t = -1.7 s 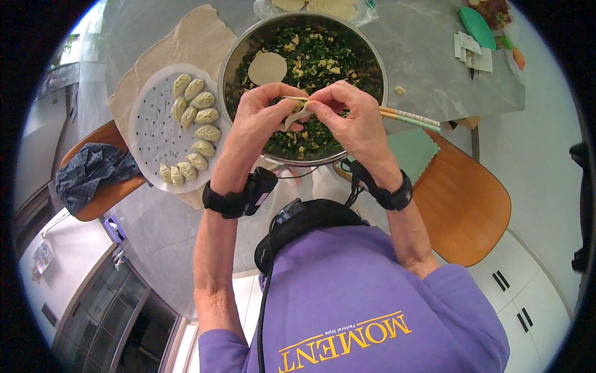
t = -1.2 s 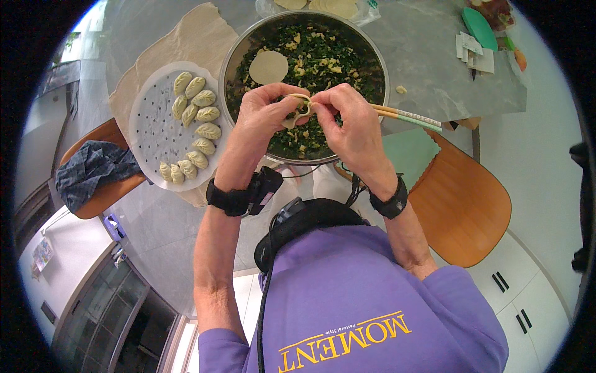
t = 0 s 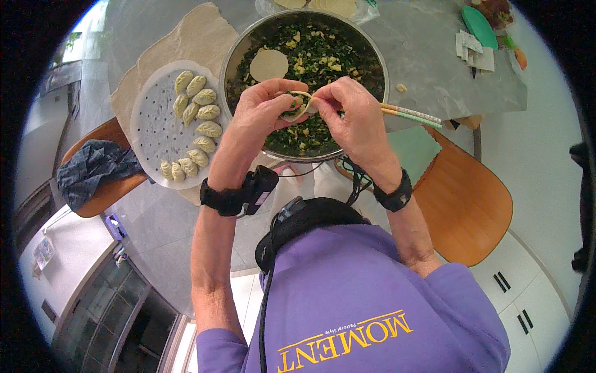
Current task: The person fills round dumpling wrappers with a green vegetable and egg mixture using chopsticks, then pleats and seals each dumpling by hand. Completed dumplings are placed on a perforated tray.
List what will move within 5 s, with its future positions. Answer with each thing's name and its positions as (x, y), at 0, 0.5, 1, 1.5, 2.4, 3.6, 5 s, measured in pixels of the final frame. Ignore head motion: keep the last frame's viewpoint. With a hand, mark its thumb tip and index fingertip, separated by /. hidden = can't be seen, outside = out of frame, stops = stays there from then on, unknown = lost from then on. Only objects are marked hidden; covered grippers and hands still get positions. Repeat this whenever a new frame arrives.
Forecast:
pleated vegetable dumpling: (296, 105) (296, 105) (299, 107) (300, 108) (320, 103) (315, 108) (308, 113)
left hand: (292, 97)/(306, 88) (294, 96)/(303, 90) (297, 93)/(306, 91) (297, 92)/(309, 93) (283, 108)/(295, 96) (303, 99)/(315, 93) (302, 102)/(311, 104)
right hand: (316, 103)/(318, 96) (312, 117)/(311, 103) (316, 107)/(319, 102) (316, 104)/(319, 96) (337, 103)/(340, 98) (331, 106)/(332, 101) (318, 114)/(319, 103)

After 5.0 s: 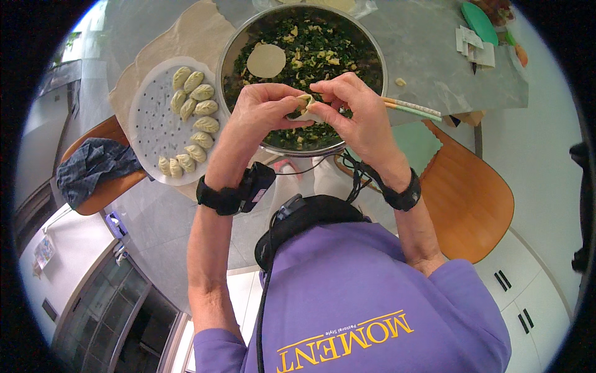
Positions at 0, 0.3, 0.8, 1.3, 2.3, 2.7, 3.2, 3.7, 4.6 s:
pleated vegetable dumpling: (305, 106) (306, 107) (303, 101) (304, 106) (308, 101) (309, 102) (317, 101) (319, 103) (309, 102)
left hand: (299, 96)/(308, 98) (298, 98)/(311, 97) (297, 91)/(309, 88) (301, 98)/(310, 96) (301, 93)/(312, 90) (289, 97)/(307, 88) (296, 94)/(298, 87) (306, 91)/(307, 83) (305, 96)/(316, 88)
right hand: (315, 107)/(316, 96) (315, 106)/(320, 101) (312, 110)/(312, 99) (312, 110)/(312, 103) (318, 101)/(321, 96) (320, 100)/(322, 96) (328, 100)/(331, 96) (325, 101)/(329, 97) (320, 99)/(322, 97)

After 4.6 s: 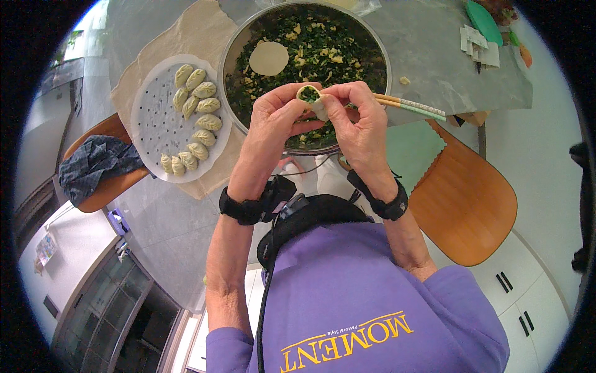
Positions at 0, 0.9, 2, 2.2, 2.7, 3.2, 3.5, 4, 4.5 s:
pleated vegetable dumpling: (312, 100) (312, 100) (327, 93) (321, 95) (311, 96) (306, 90) (308, 90) (308, 95) (310, 96)
left hand: (308, 94)/(319, 86) (287, 88)/(310, 82) (296, 99)/(301, 91) (297, 96)/(304, 84) (293, 95)/(305, 81) (298, 91)/(305, 79) (294, 86)/(308, 80) (302, 87)/(310, 84) (290, 84)/(316, 77)
right hand: (322, 97)/(325, 95) (324, 96)/(324, 94) (339, 89)/(339, 88) (332, 92)/(333, 90) (321, 90)/(323, 89) (316, 95)/(318, 81) (317, 94)/(318, 85) (314, 97)/(316, 91) (315, 97)/(320, 87)

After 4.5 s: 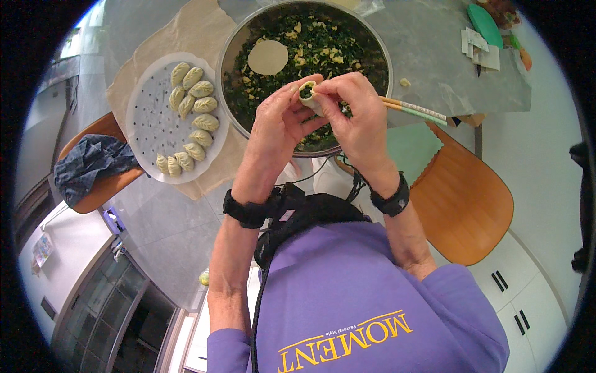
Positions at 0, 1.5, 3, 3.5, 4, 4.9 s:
pleated vegetable dumpling: (310, 97) (312, 96) (319, 99) (322, 116) (314, 109) (320, 122)
left hand: (290, 85)/(317, 77) (297, 90)/(317, 78) (300, 91)/(321, 82) (292, 90)/(322, 95) (295, 96)/(319, 89) (284, 92)/(324, 91)
right hand: (316, 98)/(321, 88) (320, 96)/(327, 93) (320, 100)/(326, 97) (320, 107)/(321, 98) (314, 103)/(320, 95) (311, 107)/(310, 101)

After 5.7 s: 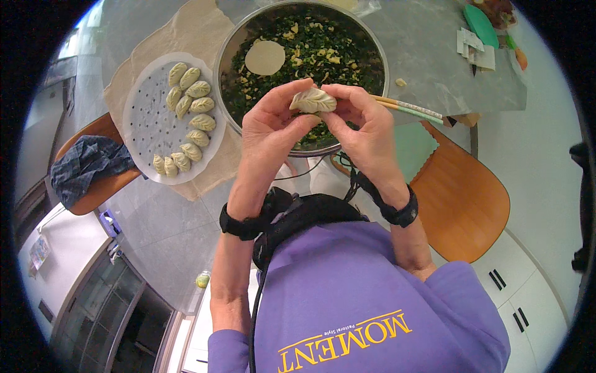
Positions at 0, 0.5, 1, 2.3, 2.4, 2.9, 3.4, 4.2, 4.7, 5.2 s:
pleated vegetable dumpling: (313, 101) (316, 103) (314, 101) (312, 100) (315, 102) (323, 103) (322, 104) (183, 122) (190, 119) (190, 119)
left hand: (314, 116)/(309, 80) (310, 116)/(314, 88) (309, 110)/(308, 83) (317, 115)/(313, 75) (318, 114)/(317, 80) (322, 111)/(318, 82) (313, 115)/(316, 85) (189, 125)/(182, 114) stops
right hand: (321, 115)/(321, 88) (324, 115)/(321, 90) (321, 113)/(324, 91) (329, 111)/(326, 87) (332, 110)/(328, 89) (338, 107)/(336, 91) (329, 109)/(330, 100) (319, 108)/(317, 99) (309, 102)/(306, 92) (209, 139)/(204, 123)

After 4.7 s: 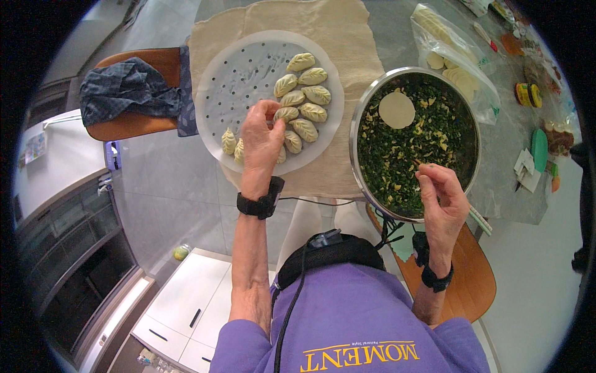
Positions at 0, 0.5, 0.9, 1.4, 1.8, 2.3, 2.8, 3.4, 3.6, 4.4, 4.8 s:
pleated vegetable dumpling: (286, 114) (287, 115) (291, 113) (287, 116) (285, 117) (295, 99) stops
slender pleated dumpling: (292, 98) (292, 98) (290, 100) (293, 100) (294, 99) (310, 75) (313, 87) (285, 113) (283, 113) (293, 115) (290, 117)
left hand: (280, 119)/(278, 108) (283, 121)/(280, 107) (288, 121)/(285, 108) (285, 123)/(282, 109) (282, 124)/(280, 112) (295, 108)/(290, 97) (290, 106)/(288, 94) (265, 117)/(268, 104) (265, 108)/(268, 97) (290, 108)/(286, 99) (282, 91)/(281, 77)
right hand: (420, 177)/(422, 167) (339, 167)/(341, 149) (299, 104)/(296, 96) (299, 99)/(296, 94) (305, 100)/(301, 89) (313, 80)/(325, 74) (311, 94)/(324, 86) (292, 120)/(293, 109) (291, 117)/(290, 108) (322, 123)/(323, 108) (312, 120)/(315, 103)

